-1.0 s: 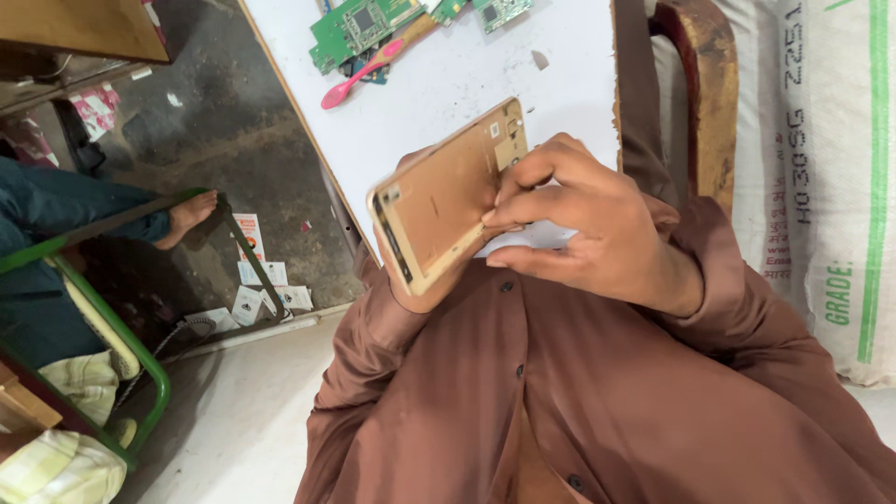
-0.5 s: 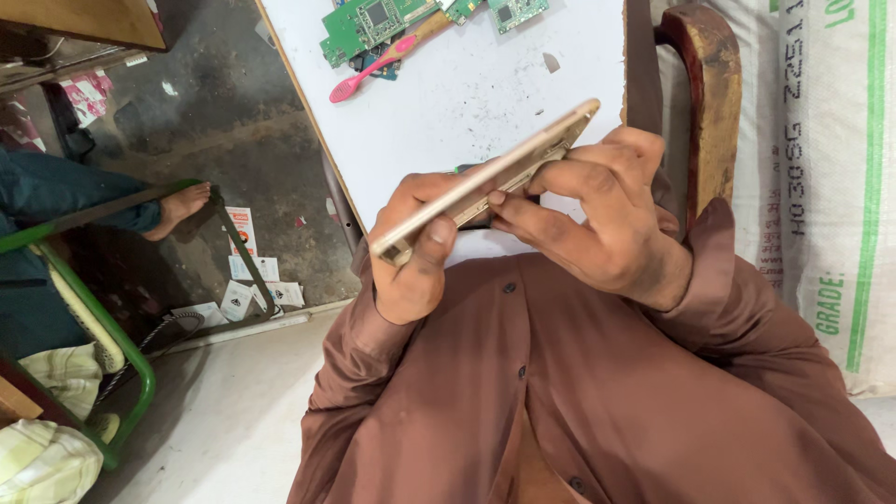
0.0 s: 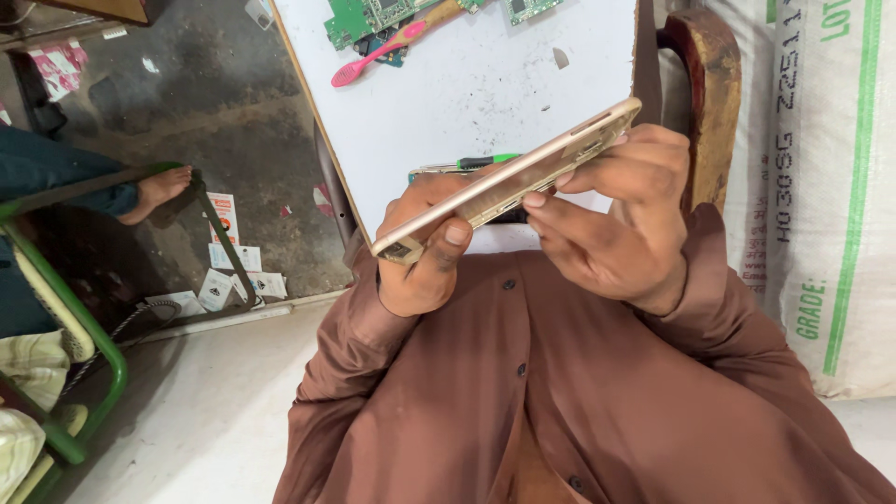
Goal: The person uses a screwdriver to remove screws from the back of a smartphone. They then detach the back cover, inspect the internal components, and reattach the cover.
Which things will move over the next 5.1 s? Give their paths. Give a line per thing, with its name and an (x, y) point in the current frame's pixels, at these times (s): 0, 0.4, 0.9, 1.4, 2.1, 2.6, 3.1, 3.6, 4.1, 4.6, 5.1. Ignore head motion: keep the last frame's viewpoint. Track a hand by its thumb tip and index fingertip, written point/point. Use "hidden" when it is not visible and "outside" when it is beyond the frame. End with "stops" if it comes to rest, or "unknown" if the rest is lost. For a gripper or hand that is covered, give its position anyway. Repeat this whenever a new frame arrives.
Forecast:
gold phone back cover: (507, 179) (526, 195) (553, 205) (553, 200) (521, 157) (547, 181) (532, 163) (485, 120) (489, 115) (494, 119) (486, 154)
left hand: (461, 224)/(474, 193) (478, 231)/(504, 188) (520, 233)/(517, 188) (534, 235)/(522, 183) (475, 199)/(500, 173) (509, 212)/(517, 171) (499, 187)/(510, 170) (437, 129)/(465, 146) (440, 133)/(470, 119) (454, 130)/(482, 116) (478, 195)/(422, 90)
right hand: (526, 206)/(529, 204) (535, 210)/(544, 215) (513, 224)/(544, 211) (512, 202)/(546, 170) (519, 185)/(536, 187) (525, 191)/(542, 191) (521, 189)/(520, 172) (547, 169)/(573, 155) (501, 187)/(515, 159) (507, 181)/(511, 174) (524, 208)/(523, 199)

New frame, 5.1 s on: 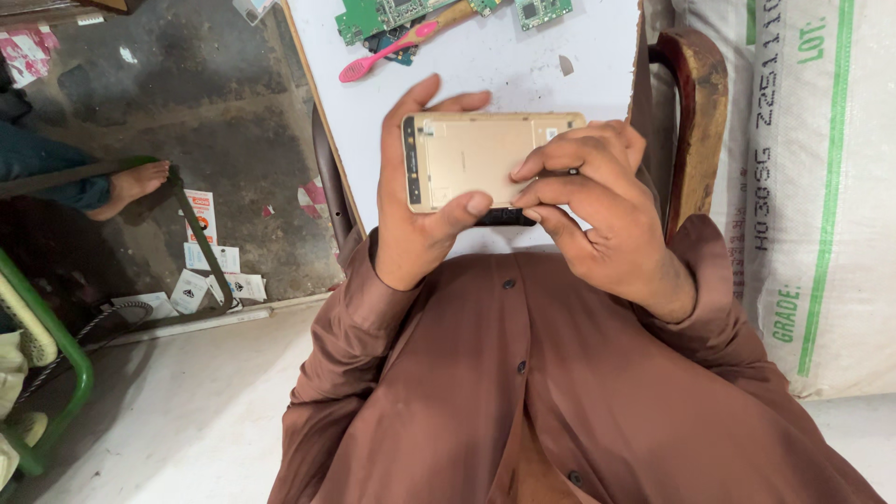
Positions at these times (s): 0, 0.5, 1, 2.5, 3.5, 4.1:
gold phone back cover: (493, 160) (501, 203) (504, 215) (585, 183) (586, 142) (565, 149)
green and black screwdriver: (491, 164) (491, 164) (491, 164) (491, 164) (471, 38) outside
left hand: (487, 199)/(431, 95) (501, 219)/(470, 173) (477, 194)/(454, 148) (462, 214)/(452, 197) (456, 55)/(452, 41) outside
right hand: (527, 213)/(527, 204) (562, 223)/(542, 220) (572, 191)/(527, 203) (611, 149)/(629, 103) (611, 96)/(610, 61) (582, 103)/(579, 65)

